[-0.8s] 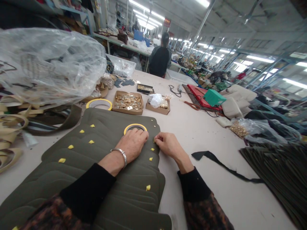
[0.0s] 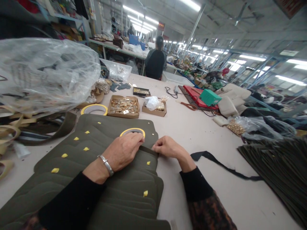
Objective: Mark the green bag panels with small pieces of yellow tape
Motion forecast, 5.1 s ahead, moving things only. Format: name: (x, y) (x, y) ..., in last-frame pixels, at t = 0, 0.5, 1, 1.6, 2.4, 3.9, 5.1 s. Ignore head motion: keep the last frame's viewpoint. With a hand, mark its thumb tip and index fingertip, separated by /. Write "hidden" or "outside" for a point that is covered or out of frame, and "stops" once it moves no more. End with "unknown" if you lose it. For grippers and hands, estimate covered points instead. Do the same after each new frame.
left hand: (141, 142)/(142, 144) (141, 143)/(147, 130) (142, 144)/(145, 134) (141, 140)/(141, 145) (137, 141)/(138, 142) (139, 141)/(145, 128) (140, 142)/(141, 145)
right hand: (155, 149)/(155, 154) (148, 142)/(143, 140) (148, 143)/(143, 144) (148, 142)/(145, 143) (155, 138)/(153, 141) (146, 142)/(142, 138) (153, 135)/(153, 139)

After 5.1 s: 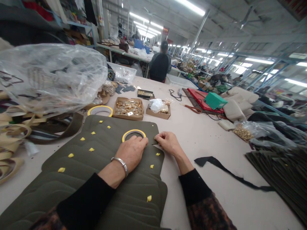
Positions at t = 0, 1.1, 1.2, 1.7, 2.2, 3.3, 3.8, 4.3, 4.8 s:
thin yellow tape roll: (134, 135) (134, 136) (134, 135) (138, 134) (138, 135) (138, 136) (145, 123) (150, 124) (144, 128)
left hand: (144, 145)/(145, 148) (144, 145)/(144, 147) (144, 145)/(145, 146) (145, 143)/(148, 142) (146, 144)/(148, 144) (145, 144)/(147, 144) (147, 134)/(148, 134) (152, 130)/(154, 127) (152, 137)/(155, 129)
right hand: (157, 138)/(157, 143) (156, 136)/(156, 138) (156, 136)/(157, 139) (161, 140)/(161, 144) (159, 153)/(161, 158) (164, 151)/(161, 146) (158, 141)/(150, 136) (164, 134)/(159, 131) (158, 137)/(154, 137)

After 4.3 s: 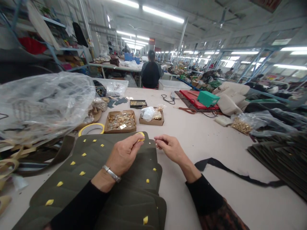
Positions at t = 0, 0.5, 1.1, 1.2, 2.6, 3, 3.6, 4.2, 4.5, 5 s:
thin yellow tape roll: (140, 135) (134, 141) (129, 141) (130, 141) (120, 142) (116, 143) (129, 141) (123, 140) (118, 135) (113, 140)
left hand: (142, 142)/(145, 138) (144, 149)/(145, 140) (141, 148)/(142, 151) (140, 147)/(140, 149) (134, 151)/(134, 153) (128, 149)/(128, 153) (132, 146)/(137, 133) (132, 146)/(133, 149) (127, 140)/(127, 143) (125, 147)/(127, 148)
right hand: (157, 142)/(152, 140) (150, 148)/(146, 148) (148, 146)/(147, 148) (152, 142)/(152, 144) (149, 143)/(150, 146) (148, 151)/(149, 156) (141, 145)/(136, 141) (138, 147)/(137, 149) (140, 138)/(140, 142) (142, 141)/(142, 144)

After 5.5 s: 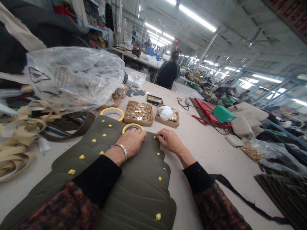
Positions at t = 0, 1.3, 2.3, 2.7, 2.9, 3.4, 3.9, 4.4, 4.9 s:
thin yellow tape roll: (133, 128) (145, 133) (139, 135) (139, 135) (139, 135) (139, 135) (136, 134) (139, 134) (136, 134)
left hand: (143, 138)/(142, 141) (150, 142)/(155, 131) (149, 145)/(149, 147) (149, 146)/(149, 148) (149, 146)/(148, 148) (149, 146)/(149, 148) (150, 142)/(149, 145) (150, 143)/(148, 146) (150, 145)/(149, 146)
right hand: (158, 136)/(155, 135) (157, 142)/(152, 140) (159, 151)/(160, 153) (157, 149)/(156, 152) (158, 147)/(158, 143) (157, 150)/(157, 153) (157, 151)/(157, 155) (157, 140)/(152, 141) (150, 148)/(147, 150)

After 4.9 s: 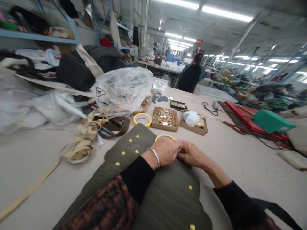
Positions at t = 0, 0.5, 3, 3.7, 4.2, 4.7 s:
thin yellow tape roll: (166, 138) (182, 130) (22, 174) stops
stack of green bag panels: (156, 185) (156, 185) outside hidden hidden hidden
left hand: (178, 150)/(178, 151) (183, 137)/(184, 137) unknown
right hand: (177, 153)/(174, 154) (180, 154)/(175, 154) outside/(121, 212) unknown

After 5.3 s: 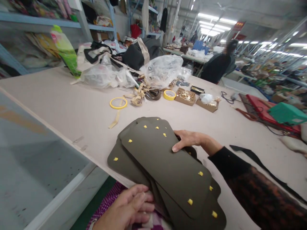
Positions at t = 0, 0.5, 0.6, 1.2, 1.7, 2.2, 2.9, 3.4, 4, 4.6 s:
stack of green bag panels: (163, 163) (167, 167) (168, 165) (175, 158) (205, 123) (182, 140) (200, 100) (188, 118) (198, 129) (198, 136)
left hand: (145, 188)/(148, 191) (166, 187)/(165, 206) (171, 187)/(173, 210) (181, 177)/(179, 192) (214, 150)/(204, 164) (197, 149)/(193, 157) (182, 121)/(172, 109) (173, 115)/(165, 92) (176, 127)/(177, 104) (178, 126)/(177, 111)
right hand: (175, 151)/(165, 139) (175, 160)/(176, 133) (173, 155)/(176, 132) (186, 150)/(173, 142) (225, 123)/(203, 107) (190, 134)/(182, 129) (217, 114)/(217, 83) (202, 132)/(197, 112) (225, 147)/(222, 133) (258, 141)/(246, 141)

